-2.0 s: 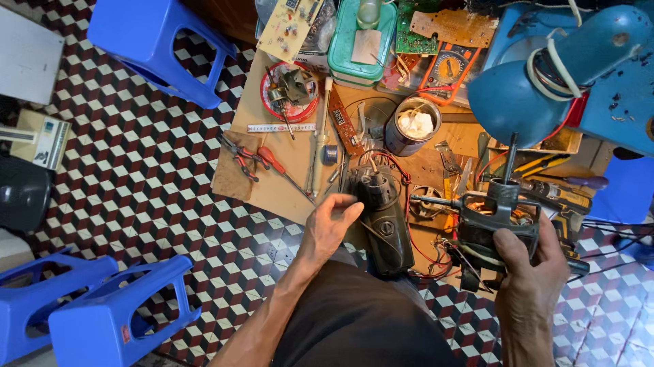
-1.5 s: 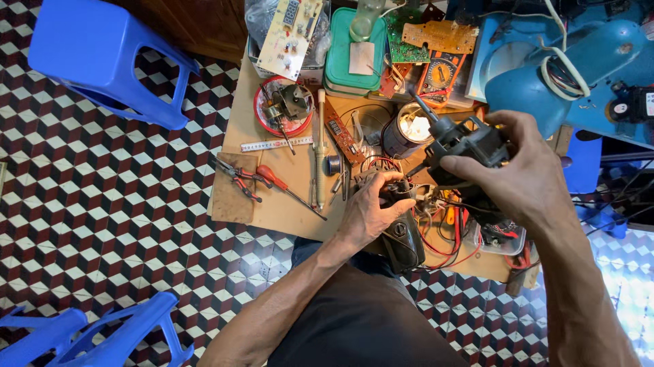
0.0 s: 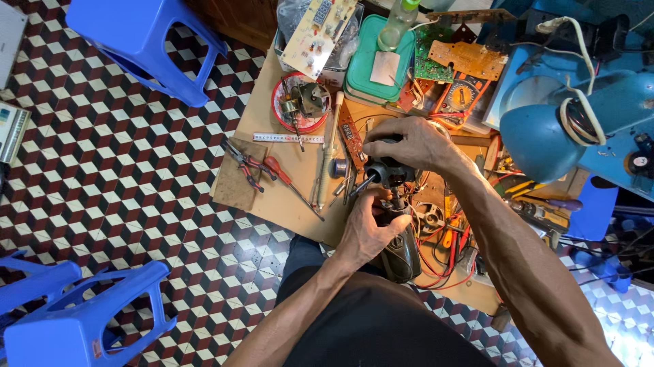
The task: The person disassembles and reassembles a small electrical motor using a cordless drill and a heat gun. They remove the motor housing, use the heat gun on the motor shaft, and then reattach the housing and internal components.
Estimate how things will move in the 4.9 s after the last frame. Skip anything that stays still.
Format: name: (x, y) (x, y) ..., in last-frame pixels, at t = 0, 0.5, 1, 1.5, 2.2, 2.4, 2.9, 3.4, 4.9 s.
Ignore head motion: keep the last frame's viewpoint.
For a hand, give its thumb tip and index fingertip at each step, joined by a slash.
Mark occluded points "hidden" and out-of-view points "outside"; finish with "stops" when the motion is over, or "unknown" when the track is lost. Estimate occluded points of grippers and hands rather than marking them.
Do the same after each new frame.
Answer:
electric fan motor with shaft: (390, 166) (384, 164) (375, 170) (379, 175) (372, 171) (371, 169) (380, 174) (384, 179) (374, 187)
left hand: (409, 220)/(388, 195) (405, 214)/(384, 198) (400, 209)/(379, 195) (399, 211)/(378, 193) (334, 182)/(332, 170) (352, 135)/(354, 124) (383, 149)/(382, 148) (391, 160)/(380, 151) (383, 163)/(372, 157)
right hand: (370, 150)/(370, 144) (371, 150)/(357, 148) (359, 147)/(356, 142) (366, 153)/(352, 154) (363, 145)/(359, 144) (370, 144)/(368, 135) (405, 238)/(400, 232) (409, 245)/(404, 243) (447, 247)/(444, 237)

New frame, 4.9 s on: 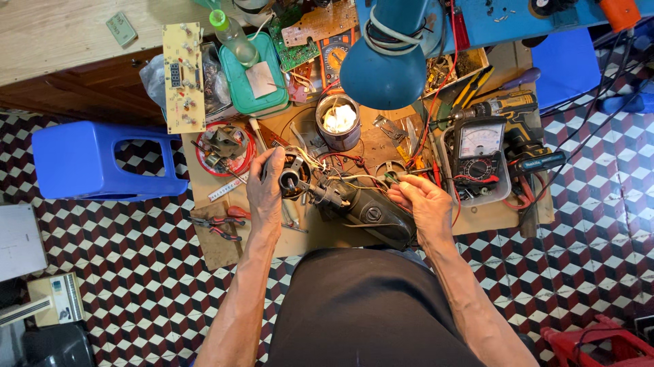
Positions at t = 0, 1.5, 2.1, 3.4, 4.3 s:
dark fan housing with neck joint: (374, 213) (377, 223) (381, 226) stops
left hand: (276, 152)/(278, 151) (279, 166)/(275, 167) (277, 178)/(288, 145) (281, 174)/(283, 150) (279, 178)/(283, 155)
right hand: (405, 183)/(400, 175) (334, 221)/(352, 194) (331, 214)/(336, 189) (328, 215)/(336, 189) (346, 216)/(350, 208)

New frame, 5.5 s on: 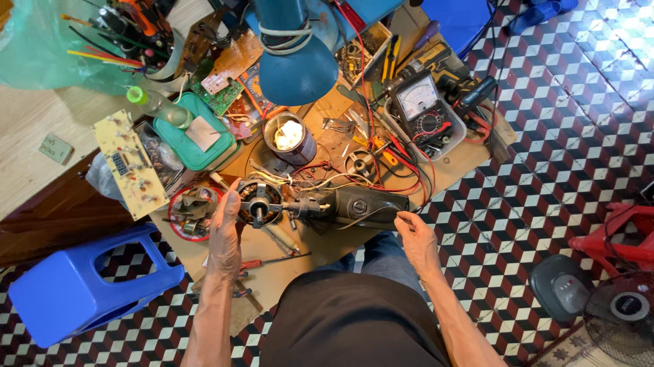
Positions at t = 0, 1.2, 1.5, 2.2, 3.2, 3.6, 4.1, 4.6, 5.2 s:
electric fan motor with shaft: (259, 203) (244, 221) (243, 215) (274, 178) (281, 174) (280, 170) (279, 160) (286, 153) (285, 150)
yellow and black cordless drill: (435, 57) (422, 63) (447, 42) (538, 203) (404, 296) (373, 292) (341, 291) (325, 291) (325, 284)
left hand: (231, 193)/(240, 179) (208, 201)/(218, 190) (212, 201)/(223, 187) (279, 213)/(252, 151) (295, 202)/(268, 145) (296, 198)/(269, 141) (294, 191)/(270, 130) (297, 186)/(278, 132) (296, 182)/(277, 131)
right hand: (397, 221)/(398, 214) (430, 86)/(437, 66) (449, 70)/(467, 48) (539, 170)/(537, 160) (376, 301)/(380, 292) (356, 299)/(368, 278) (332, 289)/(361, 260) (324, 284)/(341, 258) (333, 285)/(347, 254)

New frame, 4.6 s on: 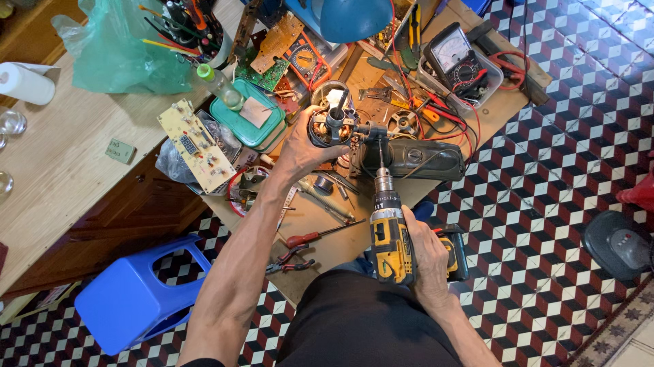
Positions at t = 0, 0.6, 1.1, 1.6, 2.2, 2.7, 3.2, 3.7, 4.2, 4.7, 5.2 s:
electric fan motor with shaft: (332, 124) (331, 122) (330, 122) (331, 123) (332, 125) (332, 123) (335, 124) (337, 131) (319, 171) (303, 190) (291, 171)
yellow and black cordless drill: (391, 245) (389, 240) (383, 236) (383, 239) (383, 240) (384, 236) (390, 235) (504, 202) (560, 15) outside (426, 19)
left hand: (347, 152)/(321, 108) (346, 149)/(320, 108) (347, 148)/(320, 105) (347, 149)/(321, 107) (349, 150)/(322, 107) (348, 148)/(322, 106) (348, 151)/(322, 106) (353, 155)/(325, 112) (333, 195)/(293, 144) (331, 187)/(277, 175) (322, 164)/(266, 171)
right hand: (387, 244)/(404, 208) (395, 245)/(407, 206) (382, 247)/(399, 202) (389, 239)/(398, 206) (396, 240)/(400, 204) (402, 235)/(403, 208) (402, 236)/(406, 204) (480, 217)/(489, 198) (524, 43)/(526, 38) (454, 13)/(449, 12) (419, 45)/(421, 50)

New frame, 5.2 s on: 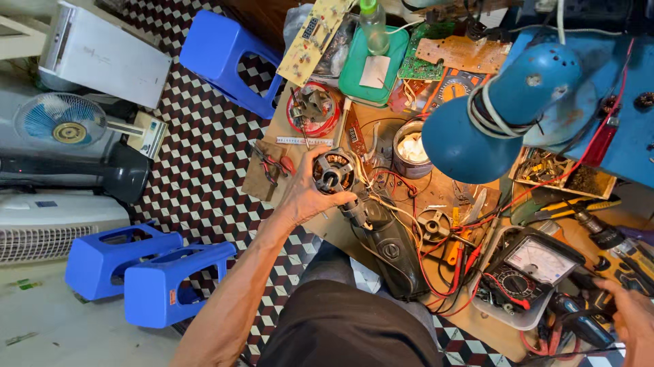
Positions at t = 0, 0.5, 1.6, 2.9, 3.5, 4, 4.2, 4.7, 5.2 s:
electric fan motor with shaft: (334, 172) (354, 177) (359, 183) (367, 183) (371, 180) (371, 179) (372, 178) (370, 180) (367, 181)
left hand: (352, 200)/(326, 148) (366, 212)/(342, 151) (361, 214)/(349, 156) (370, 213)/(357, 154) (372, 211)/(360, 152) (374, 212)/(362, 151) (374, 212)/(362, 152) (370, 211)/(358, 154) (368, 212)/(356, 156)
right hand: (581, 257)/(581, 259) (537, 265)/(531, 270) (365, 203)/(386, 220) (370, 191)/(392, 212) (373, 194)/(398, 212) (369, 192)/(392, 204) (378, 188)/(397, 207) (386, 191)/(409, 226) (366, 202)/(378, 201)

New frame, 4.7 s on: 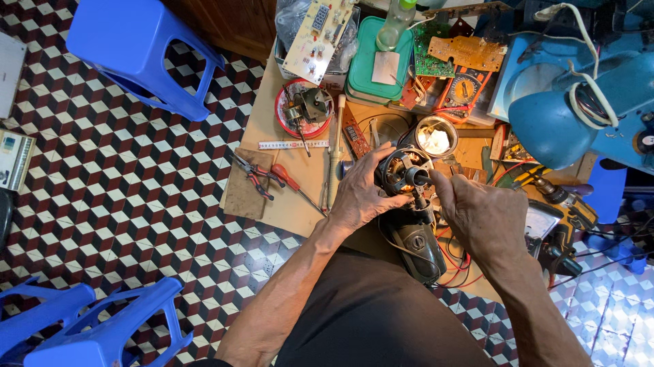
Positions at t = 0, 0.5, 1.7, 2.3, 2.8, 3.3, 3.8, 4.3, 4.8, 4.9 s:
electric fan motor with shaft: (406, 173) (403, 175) (393, 181) (378, 180) (376, 178) (383, 179) (384, 179) (366, 183) (321, 208) (312, 210)
dark fan housing with neck joint: (418, 243) (418, 243) (418, 246) (409, 240) (414, 236) (408, 233) (409, 242) (403, 249) stops
left hand: (409, 203)/(391, 149) (406, 204)/(389, 151) (394, 201)/(377, 155) (376, 198)/(364, 158) (374, 199)/(361, 157) (382, 203)/(366, 154) (356, 197)/(337, 173) (341, 169)/(348, 169) (328, 181)/(326, 190) (321, 185)/(319, 194)
right hand: (435, 181)/(462, 210) (431, 194)/(444, 192) (431, 230)/(434, 226) (415, 238)/(418, 233) (408, 227)/(421, 202) (390, 226)/(419, 180) (401, 223)/(419, 177) (379, 225)/(380, 194) (343, 251)/(364, 215) (371, 246)/(381, 228)

